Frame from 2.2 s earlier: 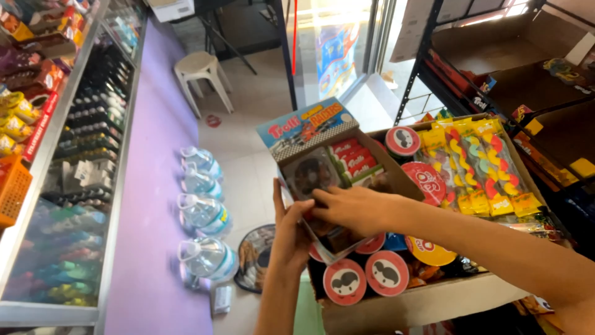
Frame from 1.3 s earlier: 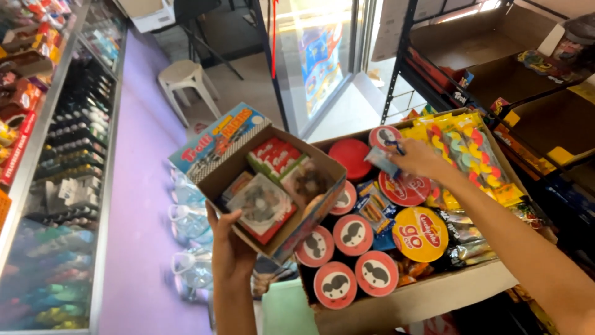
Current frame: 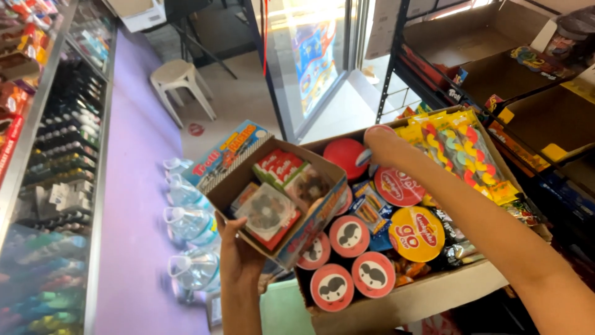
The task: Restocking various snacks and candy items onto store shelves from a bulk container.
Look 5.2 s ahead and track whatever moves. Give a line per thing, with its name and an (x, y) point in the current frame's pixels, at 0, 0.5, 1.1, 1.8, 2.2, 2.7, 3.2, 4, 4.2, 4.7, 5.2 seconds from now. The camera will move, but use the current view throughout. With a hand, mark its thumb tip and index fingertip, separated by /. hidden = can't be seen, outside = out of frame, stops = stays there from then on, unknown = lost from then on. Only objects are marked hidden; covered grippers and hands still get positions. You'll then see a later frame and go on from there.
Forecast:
small blue hot dog gummy packet: (370, 207) (370, 207) (370, 207) (384, 202) (407, 143) hidden hidden hidden hidden hidden hidden
light blue snack packet: hidden hidden hidden hidden (372, 201) (372, 201) (372, 201) (372, 201) (372, 201) (378, 208) (399, 262)
right hand: (369, 165)/(372, 153) (383, 160)/(376, 153) (368, 209)/(355, 182) (380, 195)/(379, 179) (413, 139)/(414, 132) (405, 157)/(398, 155) (392, 224)/(385, 213) (369, 193)/(363, 173) (371, 215)/(354, 184) (377, 208)/(365, 198) (392, 253)/(392, 247)

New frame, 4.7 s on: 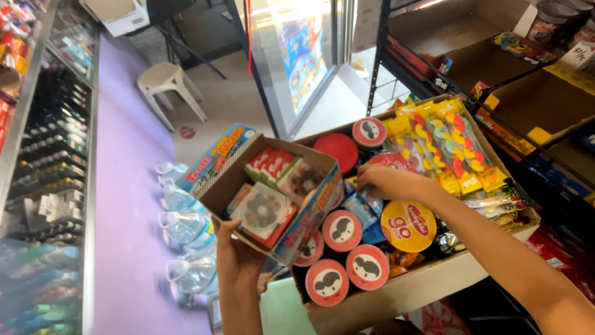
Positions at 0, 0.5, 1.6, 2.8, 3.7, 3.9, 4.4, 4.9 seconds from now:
Trolli Gummi Racers display box: (267, 197) (267, 194) (272, 192) (455, 160) outside outside outside outside
light blue snack packet: (371, 200) (394, 253) (363, 204) hidden hidden hidden hidden hidden
small blue Trolli gummy packet: (238, 198) (240, 195) (244, 194) (414, 163) outside outside outside outside
left hand: (239, 221)/(222, 198) (240, 218)/(225, 196) (246, 218)/(226, 194) (406, 188)/(382, 152) (535, 140)/(514, 114) (557, 97)/(542, 77) (556, 72)/(541, 87) (534, 137)/(543, 131)
right hand: (371, 201)/(359, 191) (387, 244)/(387, 239) (361, 196)/(359, 193) (498, 200)/(491, 178) outside outside outside outside

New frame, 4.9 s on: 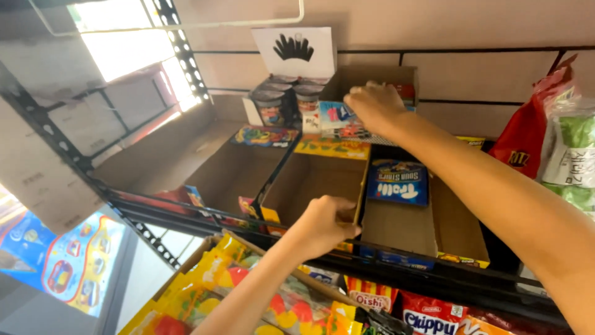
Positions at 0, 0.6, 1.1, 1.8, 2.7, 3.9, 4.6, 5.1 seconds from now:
Trolli Gummi Racers display box: (370, 104) (370, 100) (373, 95) (383, 76) (383, 93) (362, 118) hidden hidden
small blue Trolli gummy packet: (365, 118) (344, 120) (351, 136) (357, 122) (365, 127) (327, 174) outside outside
left hand: (357, 231)/(358, 214) (355, 235)/(351, 220) (357, 236)/(353, 220) (356, 238)/(353, 224) (356, 234)/(352, 220) (313, 299)/(311, 245) outside outside
right hand: (362, 113)/(353, 106) (366, 119)/(357, 111) (359, 147)/(359, 135) (371, 121)/(368, 114) (375, 135)/(371, 133) (317, 200)/(327, 172) outside outside

